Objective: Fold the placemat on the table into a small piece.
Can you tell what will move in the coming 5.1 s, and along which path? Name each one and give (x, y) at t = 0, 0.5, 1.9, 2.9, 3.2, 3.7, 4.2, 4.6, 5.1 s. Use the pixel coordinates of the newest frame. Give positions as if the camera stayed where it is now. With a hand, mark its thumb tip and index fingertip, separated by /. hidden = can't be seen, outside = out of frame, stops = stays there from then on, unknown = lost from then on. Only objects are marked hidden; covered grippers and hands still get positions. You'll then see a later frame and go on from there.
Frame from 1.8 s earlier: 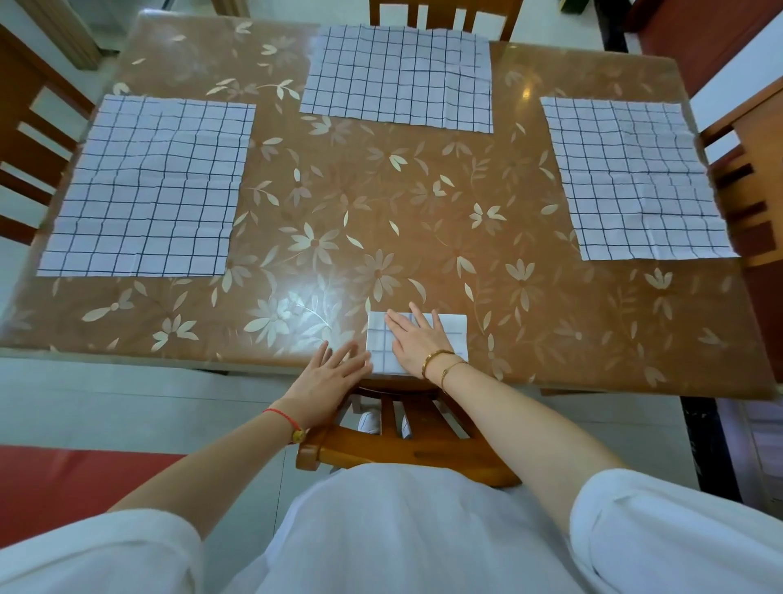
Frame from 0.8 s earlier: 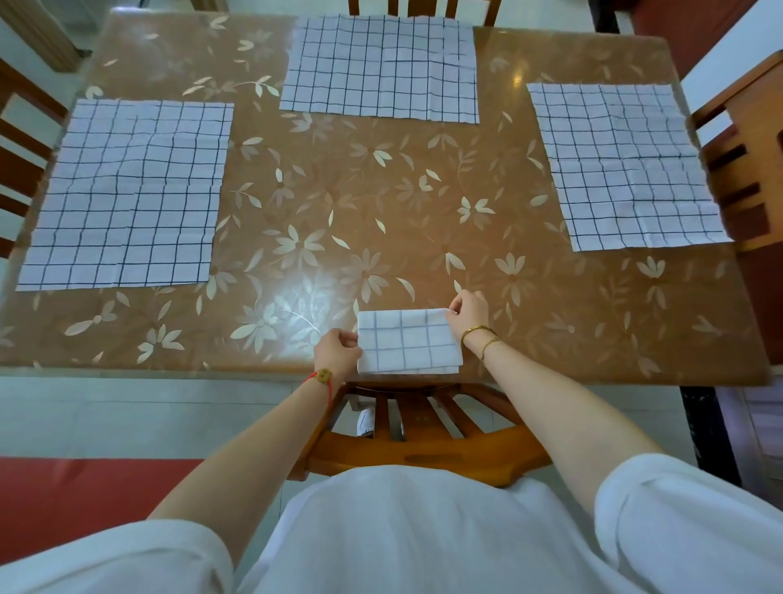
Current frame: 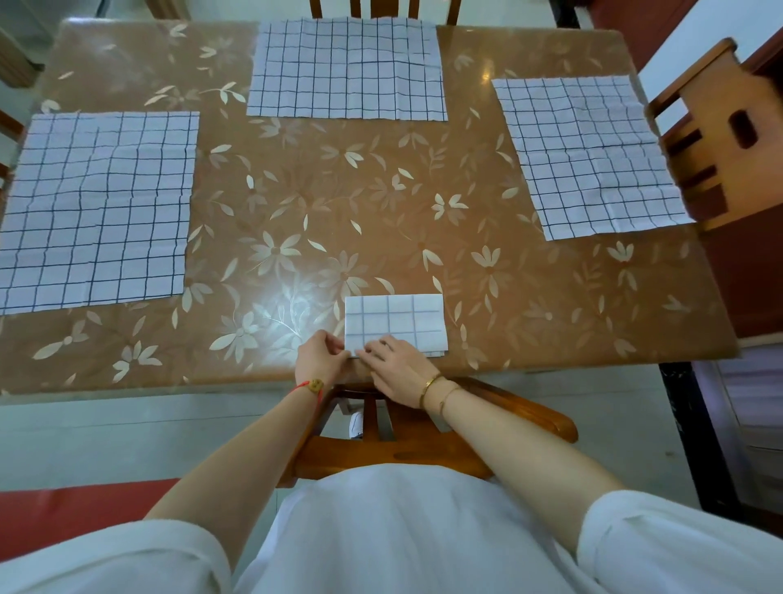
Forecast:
white grid-pattern placemat: (395, 325) (396, 325) (394, 326) (414, 320) (432, 329) (515, 372) (545, 342) (508, 311) (485, 316)
left hand: (345, 352)/(340, 348) (343, 353)/(343, 347) (351, 343)/(347, 331) (365, 356)/(370, 344) (375, 362)/(377, 349) (452, 403)/(460, 391) (513, 366)/(516, 353) (490, 339)/(491, 324) (467, 338)/(468, 321)
right hand: (375, 374)/(363, 353) (419, 365)/(413, 356) (449, 330)/(446, 329) (474, 336)/(471, 326) (500, 353)/(497, 347) (589, 425)/(594, 430) (624, 377)/(627, 372) (582, 324)/(579, 316) (555, 317)/(546, 311)

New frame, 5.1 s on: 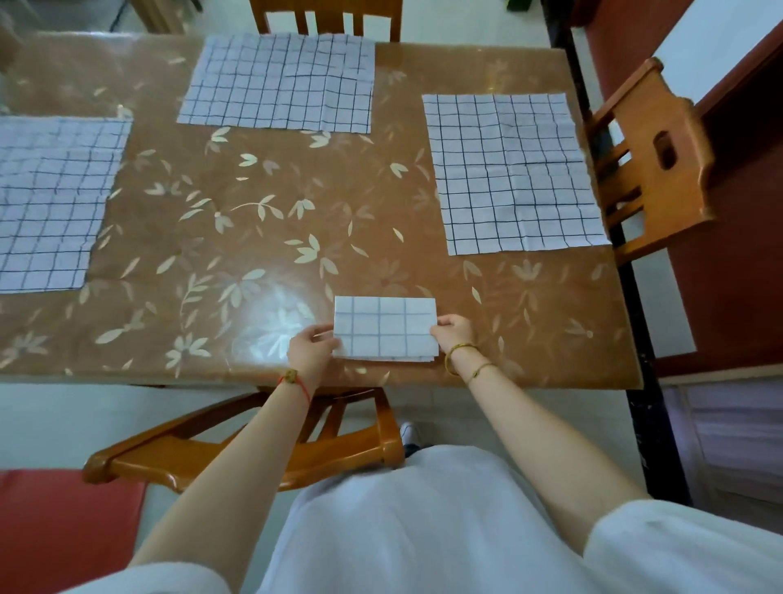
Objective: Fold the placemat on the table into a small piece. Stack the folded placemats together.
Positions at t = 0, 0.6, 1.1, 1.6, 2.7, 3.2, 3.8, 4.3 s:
left hand: (335, 348)/(336, 330) (332, 350)/(329, 334) (394, 300)/(399, 292) (567, 309)/(579, 305) outside outside (758, 61)/(745, 50) (777, 92)/(744, 86)
right hand: (436, 332)/(432, 326) (443, 335)/(438, 341) (500, 329)/(492, 325) (676, 380)/(651, 365) outside outside outside (735, 24)/(714, 41)

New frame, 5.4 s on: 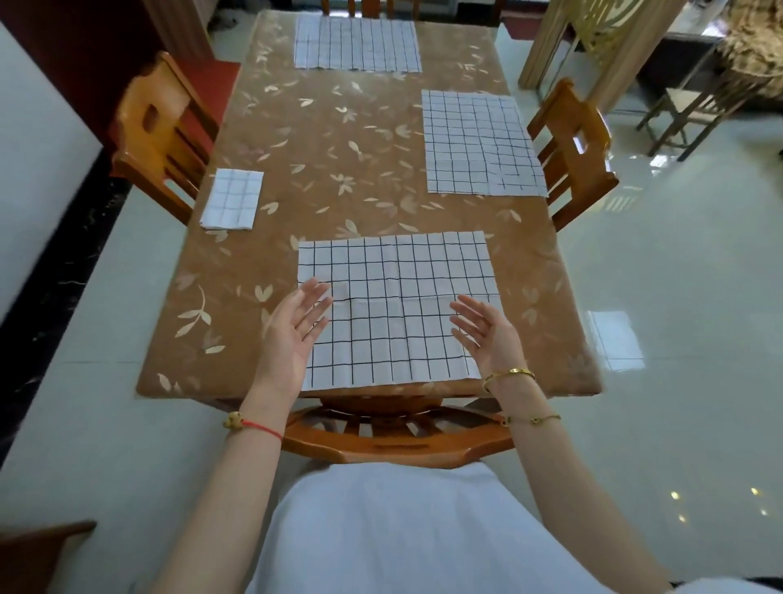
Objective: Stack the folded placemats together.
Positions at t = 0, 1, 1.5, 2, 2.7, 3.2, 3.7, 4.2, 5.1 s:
white grid-pattern placemat: (396, 306) (404, 313) (408, 316) (414, 321) (390, 317) (367, 254) (394, 226) (401, 262) (397, 279)
left hand: (301, 292)/(320, 282) (304, 347)/(295, 338) (310, 375)/(288, 369) (297, 375)/(294, 373) (261, 331)/(260, 332) (230, 173)/(227, 176) (267, 76)/(261, 69) (294, 100)/(290, 97) (307, 179)/(305, 180)
right hand: (477, 304)/(459, 300) (375, 241)/(368, 243) (314, 251)/(304, 239) (326, 243)/(311, 240) (366, 206)/(365, 206) (460, 121)/(454, 124) (556, 78)/(551, 78) (542, 119)/(538, 119) (499, 184)/(498, 186)

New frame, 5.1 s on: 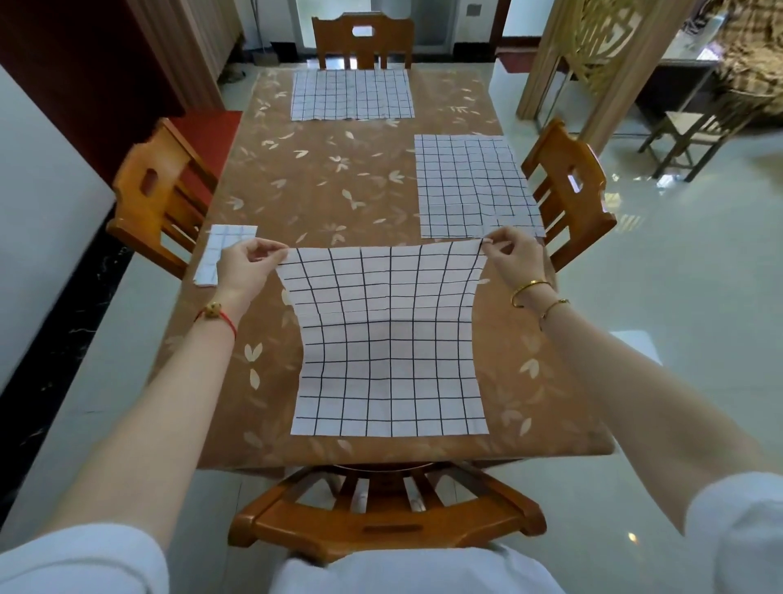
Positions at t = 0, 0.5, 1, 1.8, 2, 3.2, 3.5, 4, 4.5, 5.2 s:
white grid-pattern placemat: (389, 333) (388, 361) (386, 374) (393, 377) stops
left hand: (285, 249)/(284, 249) (290, 332)/(290, 330) (299, 392)/(297, 390) (306, 414)/(312, 410) (301, 411)/(312, 404) (321, 363)/(318, 330) (325, 362)/(320, 329) (317, 363)/(320, 329) (321, 344)/(323, 328) (326, 342)/(312, 338)
right hand: (485, 242)/(485, 243) (478, 312)/(477, 313) (475, 386)/(472, 388) (482, 414)/(482, 415) (477, 404)/(478, 401) (351, 344)/(353, 325) (330, 343)/(332, 328) (425, 342)/(429, 323) (430, 345)/(443, 319) (398, 362)/(396, 331)

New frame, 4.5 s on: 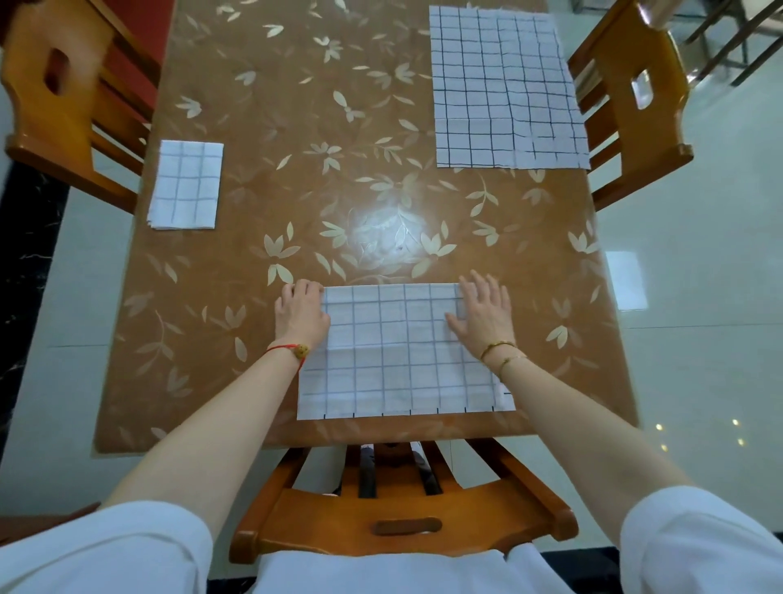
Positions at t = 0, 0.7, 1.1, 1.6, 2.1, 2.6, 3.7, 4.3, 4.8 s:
white grid-pattern placemat: (405, 349) (402, 350) (401, 350) (380, 361) (421, 365) (427, 362) (399, 363) (403, 360) (408, 359)
left hand: (318, 309)/(319, 288) (324, 305)/(306, 299) (325, 331)/(309, 313) (313, 325)/(309, 281) (404, 318)/(399, 260) (452, 345)/(439, 291) (350, 360)/(342, 361) (358, 364)/(346, 360) (365, 357)/(362, 342)
right hand: (449, 312)/(465, 279) (410, 330)/(408, 293) (412, 329)/(408, 293) (372, 348)/(380, 302) (403, 325)/(402, 309) (462, 315)/(468, 345) (440, 336)/(446, 344) (445, 327)/(449, 337) (453, 314)/(459, 318)

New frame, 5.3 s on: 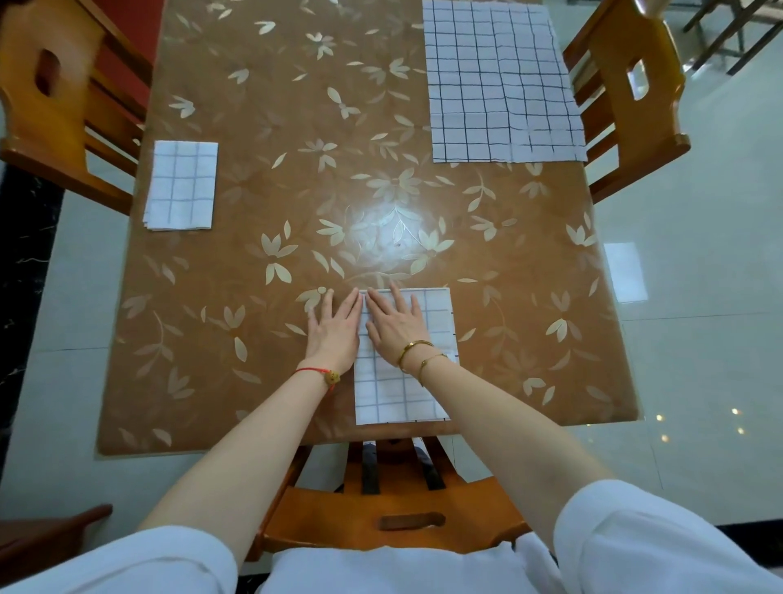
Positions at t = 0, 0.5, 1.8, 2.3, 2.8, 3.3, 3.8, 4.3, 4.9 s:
white grid-pattern placemat: (406, 355) (407, 356) (407, 356) (407, 357) (407, 356) (408, 356) (409, 365) (410, 386) (410, 389)
left hand: (352, 328)/(359, 290) (347, 329)/(358, 291) (317, 426)/(363, 396) (342, 428)/(357, 406) (355, 353)/(353, 343) (360, 343)/(354, 330) (361, 352)/(359, 347) (351, 355)/(354, 348) (360, 364)/(354, 349)
right hand: (368, 320)/(368, 292) (444, 311)/(448, 290) (392, 319)/(387, 295) (401, 327)/(396, 297) (449, 358)/(431, 354) (448, 359)/(432, 354) (461, 350)/(451, 333) (447, 357)/(449, 356) (449, 368)/(453, 344)

